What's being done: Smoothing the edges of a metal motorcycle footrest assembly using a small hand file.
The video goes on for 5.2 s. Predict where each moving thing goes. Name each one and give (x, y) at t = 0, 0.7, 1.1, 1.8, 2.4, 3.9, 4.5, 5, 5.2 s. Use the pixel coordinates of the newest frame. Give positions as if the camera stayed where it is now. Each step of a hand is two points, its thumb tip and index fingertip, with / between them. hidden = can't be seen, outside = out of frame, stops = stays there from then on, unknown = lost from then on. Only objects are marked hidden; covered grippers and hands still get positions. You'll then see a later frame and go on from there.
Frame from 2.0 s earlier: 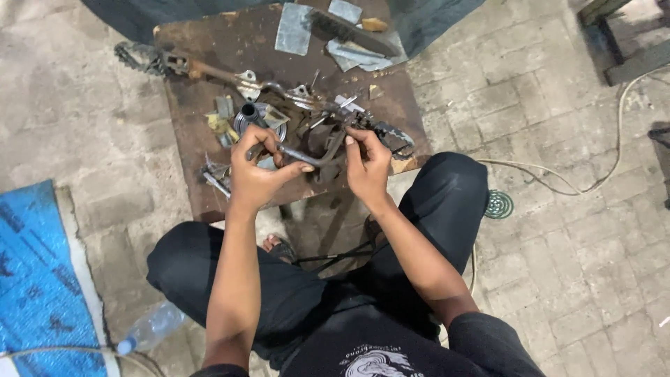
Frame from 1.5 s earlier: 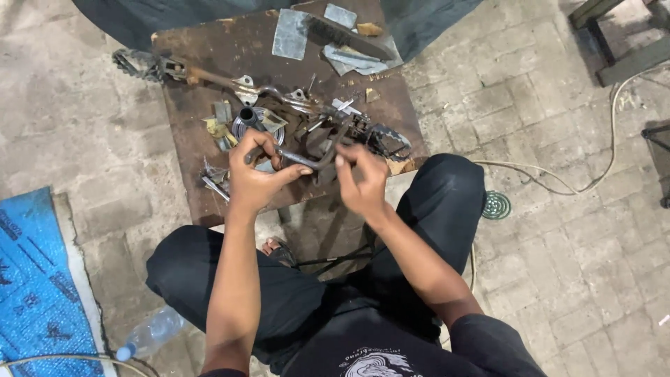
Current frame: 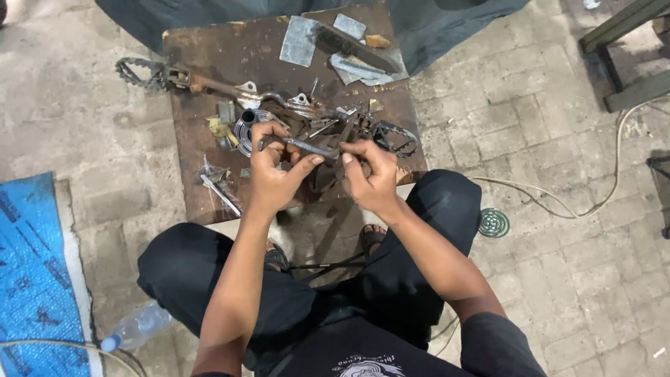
left hand: (320, 155)/(286, 136) (315, 154)/(286, 136) (305, 150)/(290, 137) (308, 158)/(293, 145) (309, 159)/(291, 146) (305, 159)/(289, 146) (307, 158)/(289, 145) (308, 158)/(292, 145) (310, 159)/(295, 147)
right hand: (348, 152)/(339, 147) (345, 156)/(338, 149) (346, 158)/(339, 153) (365, 151)/(355, 147) (358, 147)/(351, 142) (345, 165)/(337, 161) (349, 164)/(338, 161) (354, 151)/(345, 147) (350, 161)/(343, 157)

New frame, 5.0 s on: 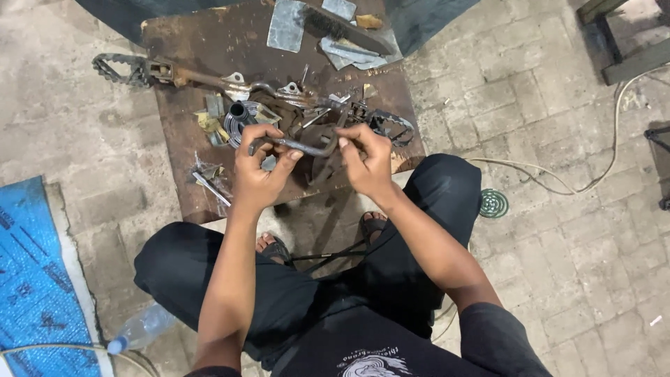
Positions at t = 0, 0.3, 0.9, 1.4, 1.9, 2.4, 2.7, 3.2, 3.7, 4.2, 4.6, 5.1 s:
rusty metal motorcycle footrest assembly: (262, 89) (263, 89) (264, 88) (265, 86) (266, 87) (265, 87) (262, 89) (258, 89) (256, 97) stops
small hand file: (338, 129) (337, 138) (337, 140) (341, 129) (337, 140) (341, 132) (342, 130) (346, 124) (352, 115) stops
left hand: (297, 148)/(279, 135) (299, 149)/(282, 138) (298, 148)/(282, 138) (300, 146)/(282, 134) (298, 148)/(281, 137) (301, 146)/(282, 133) (307, 143)/(287, 133) (311, 140)/(295, 133) (322, 133)/(306, 129) (330, 133)/(313, 131) (332, 135)/(312, 132) (329, 130)/(311, 126)
right hand: (345, 138)/(334, 135) (341, 149)/(333, 145) (340, 156)/(331, 154) (346, 138)/(337, 132) (340, 155)/(326, 155) (345, 146)/(335, 141) (343, 146)/(336, 141) (352, 140)/(340, 136) (363, 130)/(352, 124) (356, 134)/(346, 130) (356, 135)/(349, 132) (361, 132)/(352, 128)

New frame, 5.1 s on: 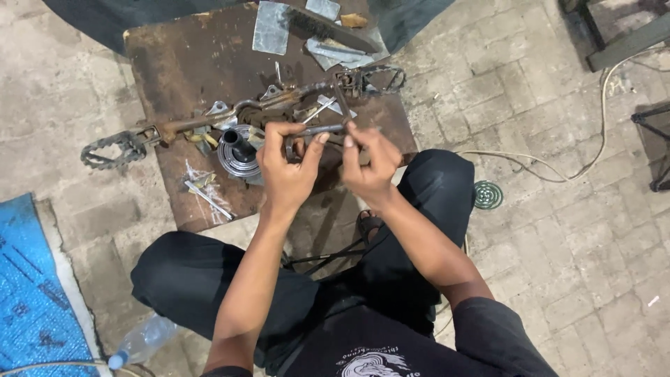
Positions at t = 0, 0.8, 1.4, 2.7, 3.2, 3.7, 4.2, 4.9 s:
small hand file: (345, 114) (348, 99) (353, 108) (349, 107) stops
left hand: (322, 131)/(304, 128) (310, 115)/(336, 116) (309, 113)/(340, 116) (306, 112)/(336, 117) (301, 107)/(334, 116) (306, 108)/(339, 115) (309, 109)/(338, 117) (304, 108)/(326, 116)
right hand: (353, 132)/(344, 128) (360, 112)/(347, 101) (359, 128)/(352, 114) (355, 133)/(349, 117) (354, 133)/(349, 116) (356, 125)/(348, 108) (359, 122)/(349, 105) (357, 131)/(346, 112)

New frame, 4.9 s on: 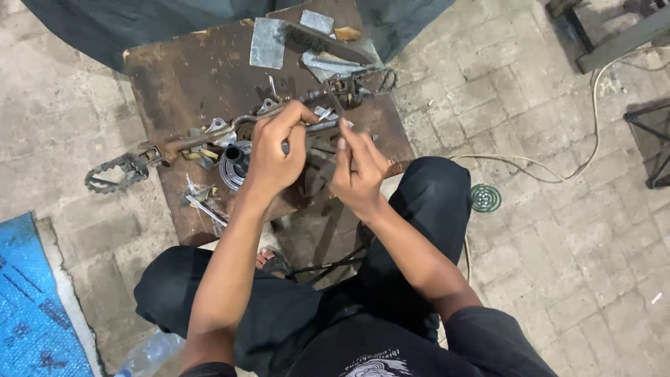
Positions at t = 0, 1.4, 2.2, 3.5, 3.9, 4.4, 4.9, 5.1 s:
right hand: (349, 138)/(337, 120) (349, 125)/(353, 123) (345, 125)/(342, 110) (347, 127)/(344, 115) (350, 121)/(342, 115) (344, 130)/(338, 110) stops

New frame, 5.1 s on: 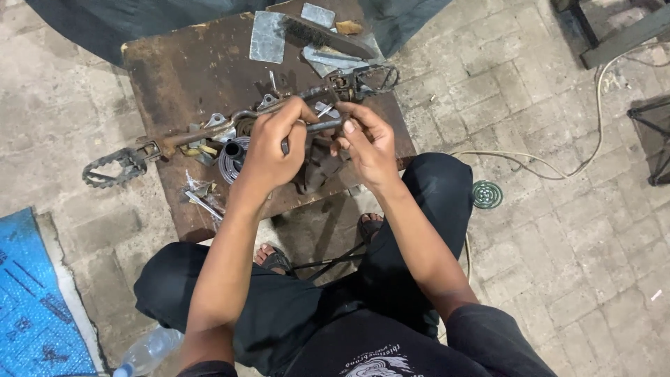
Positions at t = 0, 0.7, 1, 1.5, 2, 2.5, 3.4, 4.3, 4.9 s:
right hand: (346, 123)/(339, 104) (346, 120)/(341, 103) (346, 123)/(342, 104) (355, 116)/(347, 107) (348, 123)/(344, 111) (345, 124)/(344, 108) (342, 128)/(344, 104) (357, 112)/(360, 111) (355, 113)/(359, 114)

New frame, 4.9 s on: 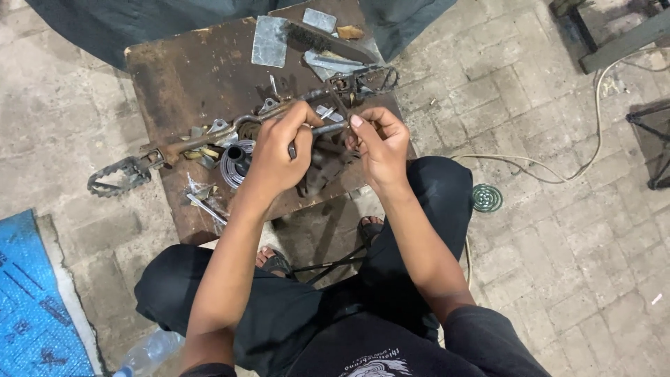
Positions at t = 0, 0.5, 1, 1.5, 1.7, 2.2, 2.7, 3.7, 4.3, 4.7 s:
right hand: (355, 117)/(359, 117) (356, 113)/(358, 113) (357, 116)/(357, 116) (356, 114)/(358, 114) (356, 119)/(358, 116) (347, 125)/(347, 110) (350, 124)/(346, 113) (346, 128)/(346, 119) stops

